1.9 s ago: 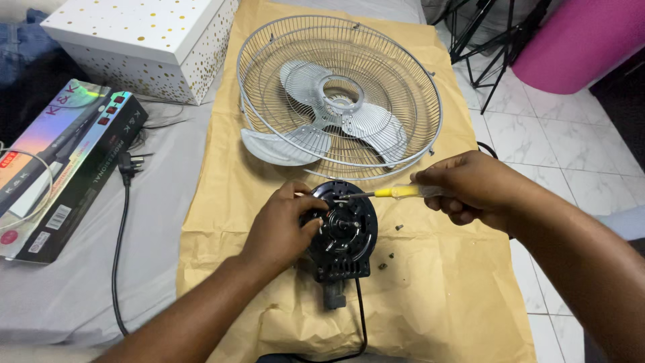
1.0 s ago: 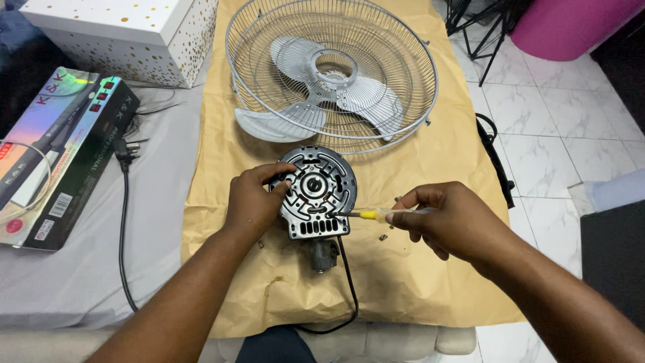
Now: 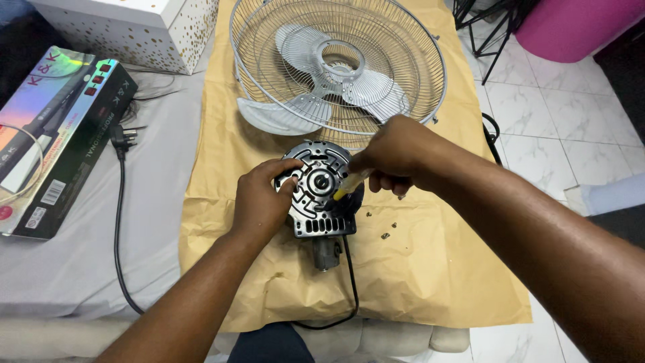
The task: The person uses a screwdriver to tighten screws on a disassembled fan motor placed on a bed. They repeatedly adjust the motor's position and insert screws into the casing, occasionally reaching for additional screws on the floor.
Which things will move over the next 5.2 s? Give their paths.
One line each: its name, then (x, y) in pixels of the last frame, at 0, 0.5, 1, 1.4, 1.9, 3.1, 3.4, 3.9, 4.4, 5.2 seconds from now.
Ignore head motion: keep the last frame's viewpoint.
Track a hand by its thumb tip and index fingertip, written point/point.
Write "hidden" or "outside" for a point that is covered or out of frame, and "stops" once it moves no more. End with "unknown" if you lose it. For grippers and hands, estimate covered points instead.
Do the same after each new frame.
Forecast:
yellow and clear screwdriver handle: (350, 185) (402, 174) (452, 175) hidden hidden hidden hidden hidden hidden hidden
metal screwdriver shaft: (332, 202) (345, 191) (351, 192) (357, 174) (333, 187) (437, 320) (469, 320) outside outside outside
left hand: (296, 182)/(298, 161) (295, 180)/(299, 160) (315, 182)/(305, 179) (282, 168)/(287, 175) (303, 177)/(318, 179) (373, 277)/(386, 254) (389, 285)/(391, 245) (380, 314)/(388, 267) (388, 344)/(395, 298) (394, 356)/outside
right hand: (350, 169)/(366, 181) (405, 170)/(415, 179) (430, 185)/(422, 198) (430, 198)/(418, 210) (378, 225)/(381, 242) (491, 251)/(445, 239) (512, 224)/(471, 221) (508, 233)/(466, 231) (504, 242)/(464, 246) (462, 356)/(431, 345)

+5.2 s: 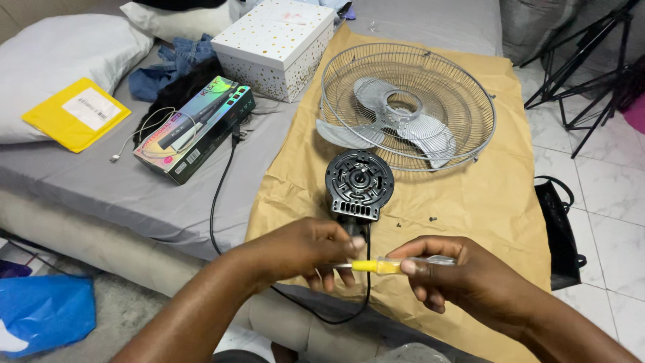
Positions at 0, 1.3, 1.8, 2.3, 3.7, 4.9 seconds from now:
yellow and clear screwdriver handle: (387, 266) (417, 245) (399, 224) stops
metal screwdriver shaft: (342, 265) (412, 208) (400, 201) stops
left hand: (357, 246)/(349, 261) (329, 203)/(318, 192) (325, 195)/(322, 203) (330, 198)/(323, 205) (320, 215)/(322, 209) (324, 211)/(326, 204)
right hand: (404, 264)/(392, 268) (407, 248)/(407, 250) (393, 222)/(391, 224) (369, 224)/(370, 218) (356, 229)/(362, 221) (379, 220)/(378, 217)

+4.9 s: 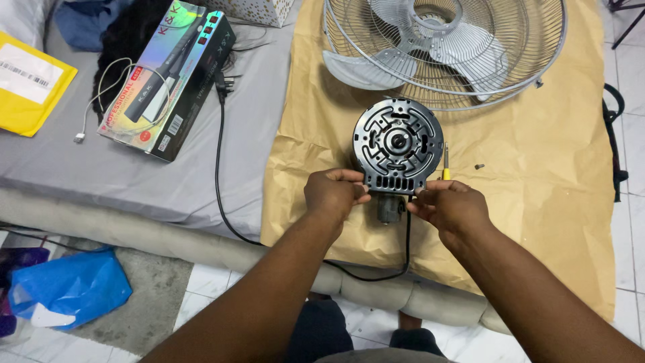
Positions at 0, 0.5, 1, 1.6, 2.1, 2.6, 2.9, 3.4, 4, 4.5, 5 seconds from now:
black fan motor: (397, 147) (399, 147) (400, 153) (365, 129) stops
small dark screw: hidden hidden hidden hidden hidden hidden hidden hidden (330, 278) (330, 278) (326, 294)
left hand: (361, 188)/(362, 178) (367, 191)/(364, 192) (375, 200)/(368, 187) (379, 224)/(361, 178) (396, 289)/(389, 266) outside outside outside (333, 345)/(330, 339) (314, 320)/(314, 316) (315, 320)/(318, 317)
right hand: (431, 190)/(430, 185) (433, 189)/(430, 184) (438, 208)/(428, 194) (472, 215)/(461, 192) (490, 264)/(477, 253) outside outside outside (353, 312)/(351, 307) (331, 288)/(331, 282) (329, 293)/(327, 290)

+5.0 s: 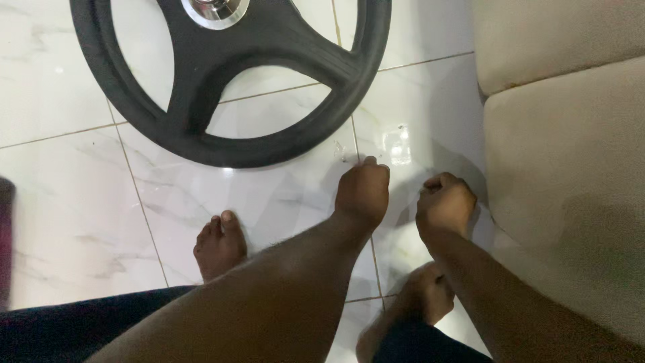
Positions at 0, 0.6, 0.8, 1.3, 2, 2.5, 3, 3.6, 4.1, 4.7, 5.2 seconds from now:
small dark screw: (440, 194) (436, 204) (477, 248) outside hidden hidden hidden hidden hidden hidden hidden
left hand: (373, 182)/(378, 185) (391, 202)/(396, 200) (417, 246)/(424, 237) outside unknown
right hand: (423, 194)/(428, 189) (441, 204)/(444, 201) (491, 255)/(492, 251) outside unknown

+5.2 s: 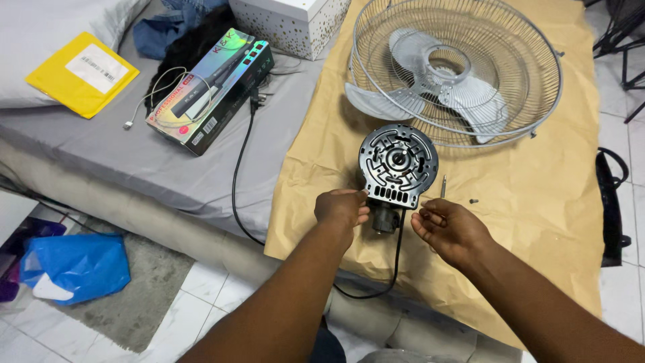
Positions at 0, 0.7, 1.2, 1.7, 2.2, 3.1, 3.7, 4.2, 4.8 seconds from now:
yellow and clear screwdriver handle: (439, 216) (435, 211) (445, 214) (498, 213) (542, 212) (531, 231) (529, 233) (522, 262) (480, 232)
metal screwdriver shaft: (443, 187) (440, 186) (445, 186) (505, 160) (494, 159) (462, 171) (457, 175) (467, 208) (445, 202)
small dark screw: hidden hidden hidden hidden (450, 151) (438, 148) (429, 153) (436, 184) (425, 192)
left hand: (365, 193)/(362, 196) (345, 195)/(350, 188) (343, 186)/(343, 187) (408, 187)/(413, 188) (440, 149)/(443, 145) (426, 144)/(436, 143) (420, 145)/(425, 146) (430, 182)/(430, 186) (421, 197)/(430, 196)
right hand: (428, 203)/(426, 205) (435, 215)/(444, 220) (437, 231)/(452, 231) (475, 210)/(468, 219) (516, 227)/(508, 222) (509, 243)/(499, 225) (511, 243)/(509, 221) (500, 271)/(510, 249) (471, 242)/(484, 247)

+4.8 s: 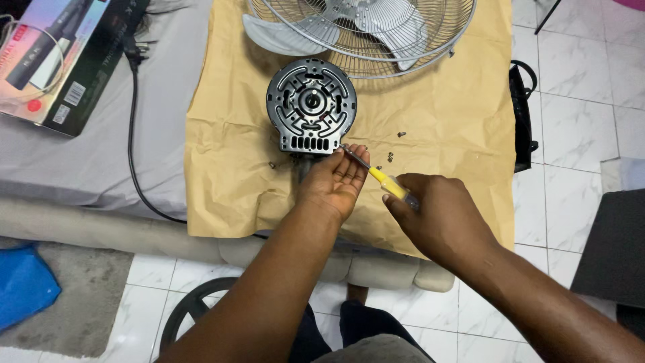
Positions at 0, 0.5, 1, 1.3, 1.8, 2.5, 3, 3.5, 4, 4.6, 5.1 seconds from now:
yellow and clear screwdriver handle: (393, 188) (375, 173) (368, 151) (369, 139) (359, 134) (370, 107) (354, 123) (352, 133) (348, 143) (344, 138) (341, 140)
metal screwdriver shaft: (357, 158) (343, 156) (339, 148) (339, 145) (339, 148) (334, 148) (329, 155) stops
left hand: (339, 152)/(349, 150) (333, 157)/(340, 157) (334, 155)/(339, 153) (301, 161)/(300, 159) (340, 160)/(334, 149) (332, 158)/(336, 150) (329, 153)/(333, 148) (326, 155)/(336, 150) (325, 155)/(336, 151) (327, 153)/(337, 151) (331, 155)/(338, 151)
right hand: (386, 200)/(401, 200) (378, 188)/(391, 186) (378, 166)/(393, 162) (379, 157)/(395, 141) (365, 136)/(380, 110) (358, 114)/(369, 97) (344, 128)/(368, 119) (338, 135)/(361, 123) (344, 139)/(370, 108) (351, 122)/(360, 114) (329, 124)/(376, 126)

